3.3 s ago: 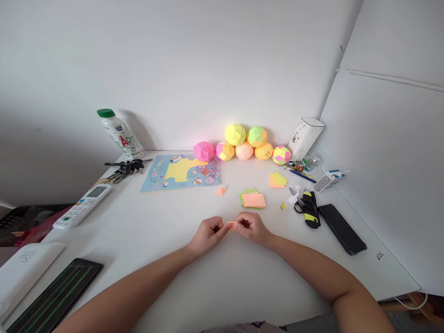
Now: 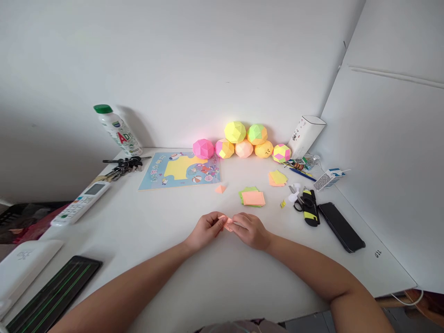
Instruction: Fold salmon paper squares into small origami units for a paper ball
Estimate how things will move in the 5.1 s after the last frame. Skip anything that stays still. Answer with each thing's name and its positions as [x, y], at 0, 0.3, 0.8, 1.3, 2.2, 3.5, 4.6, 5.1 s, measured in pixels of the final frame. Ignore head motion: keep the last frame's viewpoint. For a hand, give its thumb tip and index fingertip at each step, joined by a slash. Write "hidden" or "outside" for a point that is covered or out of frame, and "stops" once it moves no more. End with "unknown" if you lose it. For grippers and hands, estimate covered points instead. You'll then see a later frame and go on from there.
left hand: [228, 218]/[228, 226] [228, 220]/[228, 228] [229, 219]/[232, 223] [227, 223]/[232, 213] [226, 226]/[234, 215] [231, 222]/[229, 227] [228, 220]/[227, 230] [230, 222]/[231, 229]

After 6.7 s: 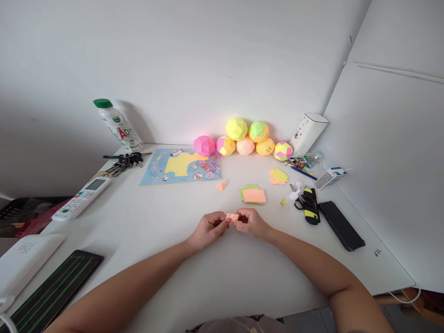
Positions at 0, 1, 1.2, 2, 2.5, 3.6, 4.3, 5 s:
left hand: [230, 220]/[225, 230] [230, 217]/[227, 229] [228, 213]/[229, 226] [232, 218]/[237, 224] [230, 221]/[234, 208] [229, 223]/[235, 215] [229, 225]/[224, 228] [232, 221]/[230, 226]
right hand: [236, 224]/[241, 225] [237, 219]/[238, 217] [235, 220]/[237, 220] [234, 221]/[234, 222] [233, 221]/[235, 213] [237, 226]/[237, 225] [234, 224]/[238, 227] [234, 223]/[242, 228]

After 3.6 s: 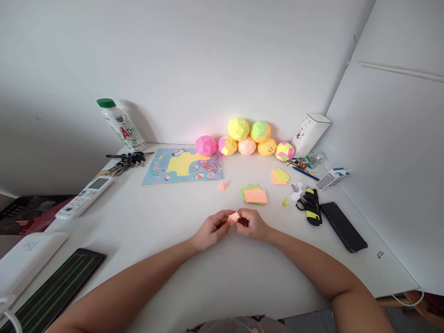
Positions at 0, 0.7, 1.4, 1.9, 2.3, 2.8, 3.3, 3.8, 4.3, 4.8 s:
left hand: [231, 223]/[236, 215] [230, 225]/[226, 228] [233, 221]/[231, 226] [234, 219]/[230, 227] [233, 217]/[229, 226] [234, 219]/[229, 227] [234, 222]/[228, 225] [232, 217]/[228, 226] [232, 217]/[227, 228] [231, 222]/[226, 233]

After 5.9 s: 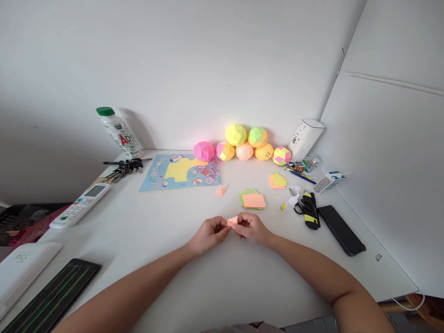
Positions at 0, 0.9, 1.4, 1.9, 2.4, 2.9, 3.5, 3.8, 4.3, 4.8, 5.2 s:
salmon origami unit: [232, 222] [232, 220] [233, 225] [233, 222] [233, 221] [232, 223] [231, 221] [231, 221] [230, 219] [231, 211] [217, 194]
left hand: [230, 228]/[225, 233] [230, 227]/[227, 231] [230, 232]/[224, 237] [228, 228]/[223, 233] [227, 225]/[222, 231] [226, 227]/[220, 231] [226, 220]/[227, 220] [227, 219]/[226, 224] [225, 217]/[227, 220] [235, 251]/[241, 223] [236, 252]/[240, 224]
right hand: [233, 226]/[240, 228] [233, 225]/[239, 228] [234, 232]/[238, 231] [237, 229]/[238, 228] [236, 227]/[240, 227] [238, 228]/[231, 220] [235, 223]/[233, 226] [236, 222]/[233, 220] [238, 217]/[238, 219] [240, 210]/[240, 212] [222, 194]/[226, 197]

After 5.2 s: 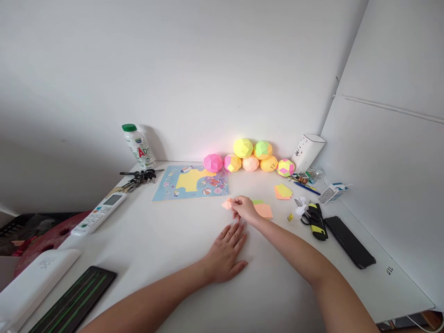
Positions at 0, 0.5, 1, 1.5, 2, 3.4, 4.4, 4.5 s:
salmon paper square: [264, 210] [264, 210] [264, 210] [264, 210] [264, 210] [250, 215] [243, 234] [243, 234]
right hand: [231, 204]/[234, 207] [232, 209]/[232, 204] [230, 205]/[230, 200] [231, 204]/[229, 202] [239, 208]/[236, 201] [250, 217]/[245, 218] [247, 236]/[251, 243] [247, 235]/[250, 238]

